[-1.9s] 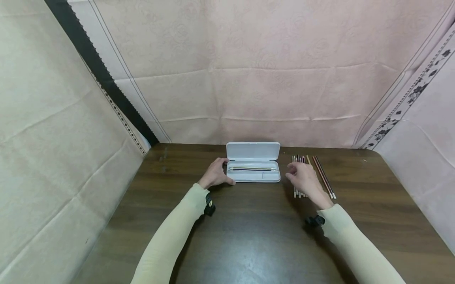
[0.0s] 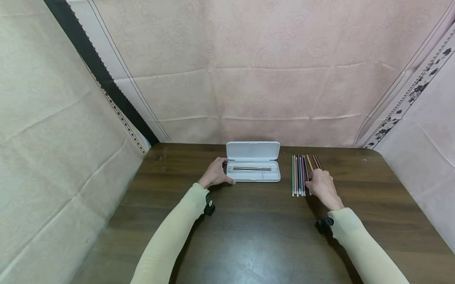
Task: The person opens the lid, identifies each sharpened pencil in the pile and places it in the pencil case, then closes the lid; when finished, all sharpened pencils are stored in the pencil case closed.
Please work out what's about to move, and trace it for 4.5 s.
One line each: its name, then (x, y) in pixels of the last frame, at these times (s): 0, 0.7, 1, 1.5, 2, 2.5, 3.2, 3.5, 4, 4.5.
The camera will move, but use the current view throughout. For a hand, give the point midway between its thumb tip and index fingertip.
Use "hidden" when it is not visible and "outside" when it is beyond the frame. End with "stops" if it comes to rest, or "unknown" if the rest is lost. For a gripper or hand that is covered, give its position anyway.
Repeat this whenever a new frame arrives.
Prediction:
gray patterned pencil: (307, 174) (307, 174) (308, 173) (301, 168) (283, 167) (262, 164) (252, 164) stops
right hand: (306, 185) (306, 184) (305, 184) (301, 179) (290, 177) (276, 170) (263, 165) stops

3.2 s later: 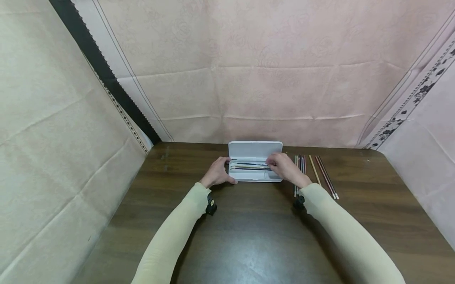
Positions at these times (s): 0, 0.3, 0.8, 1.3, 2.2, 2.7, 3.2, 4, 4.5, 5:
right hand: (265, 165) (263, 164) (262, 165) (263, 166) (274, 162) (288, 172) (298, 181) (304, 183) stops

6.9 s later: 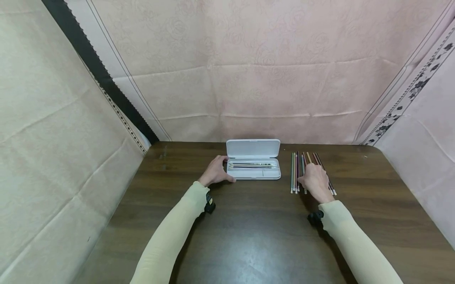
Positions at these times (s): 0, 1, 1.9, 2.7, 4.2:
light teal pencil: (304, 170) (295, 166) (262, 161) (250, 160) (250, 160)
right hand: (302, 180) (295, 176) (272, 167) (261, 161) (262, 158)

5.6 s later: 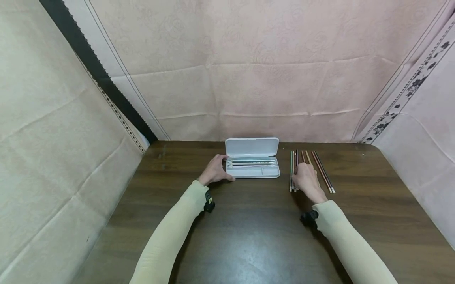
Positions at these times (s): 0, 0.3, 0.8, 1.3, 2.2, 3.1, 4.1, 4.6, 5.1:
pink pencil: (295, 167) (295, 169) (296, 170) (296, 170) (286, 167) (254, 163) (250, 165) stops
right hand: (297, 178) (298, 178) (298, 179) (296, 179) (286, 177) (263, 167) (257, 164) (257, 164) (262, 160)

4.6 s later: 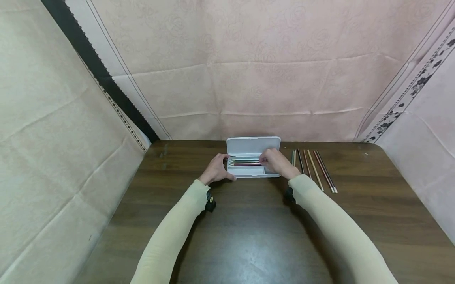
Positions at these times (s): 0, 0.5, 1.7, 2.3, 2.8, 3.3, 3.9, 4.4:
pale yellow pencil: (295, 159) (295, 159) (296, 170) (298, 170) (298, 170) (299, 170) (293, 168) (274, 164)
right hand: (259, 163) (263, 159) (292, 171) (298, 178) (298, 177) (297, 178) (293, 178) (280, 172)

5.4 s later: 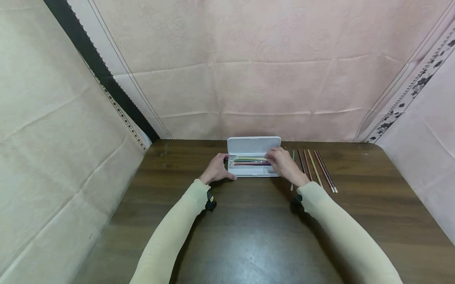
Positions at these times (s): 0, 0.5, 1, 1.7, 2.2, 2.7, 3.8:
right hand: (266, 159) (263, 159) (261, 159) (262, 160) (268, 150) (275, 138) (276, 155)

